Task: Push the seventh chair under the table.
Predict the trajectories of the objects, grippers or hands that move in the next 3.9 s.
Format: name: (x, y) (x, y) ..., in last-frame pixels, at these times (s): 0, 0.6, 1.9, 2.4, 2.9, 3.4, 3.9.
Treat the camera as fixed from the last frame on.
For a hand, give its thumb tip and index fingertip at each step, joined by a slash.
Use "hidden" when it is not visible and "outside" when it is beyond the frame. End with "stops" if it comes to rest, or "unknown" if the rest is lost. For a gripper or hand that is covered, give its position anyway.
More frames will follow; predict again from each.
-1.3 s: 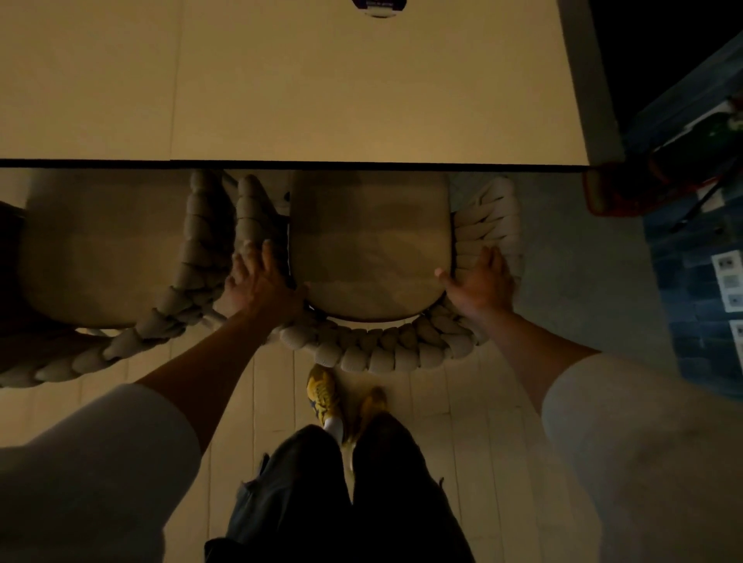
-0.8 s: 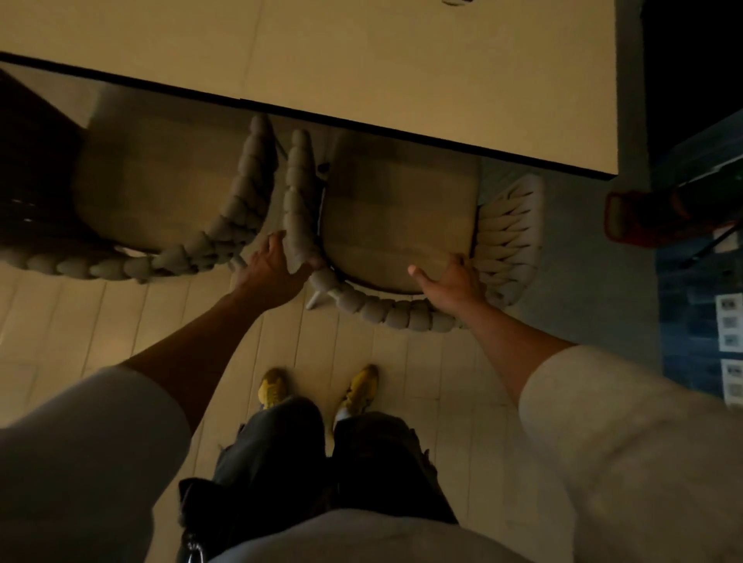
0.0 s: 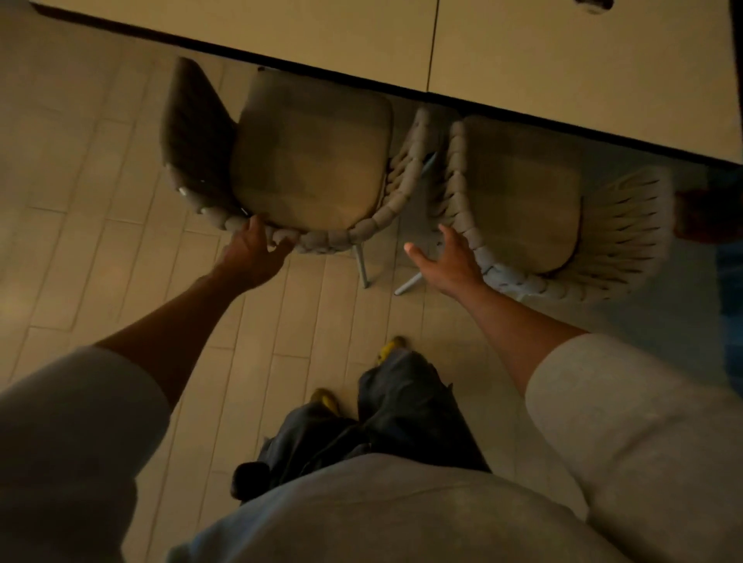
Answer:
grey woven-back chair: (304, 168) (304, 168) (289, 184) (287, 186) (293, 185) stops
left hand: (293, 244)/(268, 223) (202, 153)/(168, 144) (171, 170)/(151, 141) (164, 172)/(142, 139) (168, 168)/(156, 151) (174, 167)/(156, 148) (175, 167)/(161, 152)
right hand: (408, 245)/(442, 225) (378, 182)/(411, 187) (356, 216)/(393, 207) (353, 218)/(396, 210) (364, 220)/(395, 211) (370, 217)/(408, 212) (361, 213)/(400, 208)

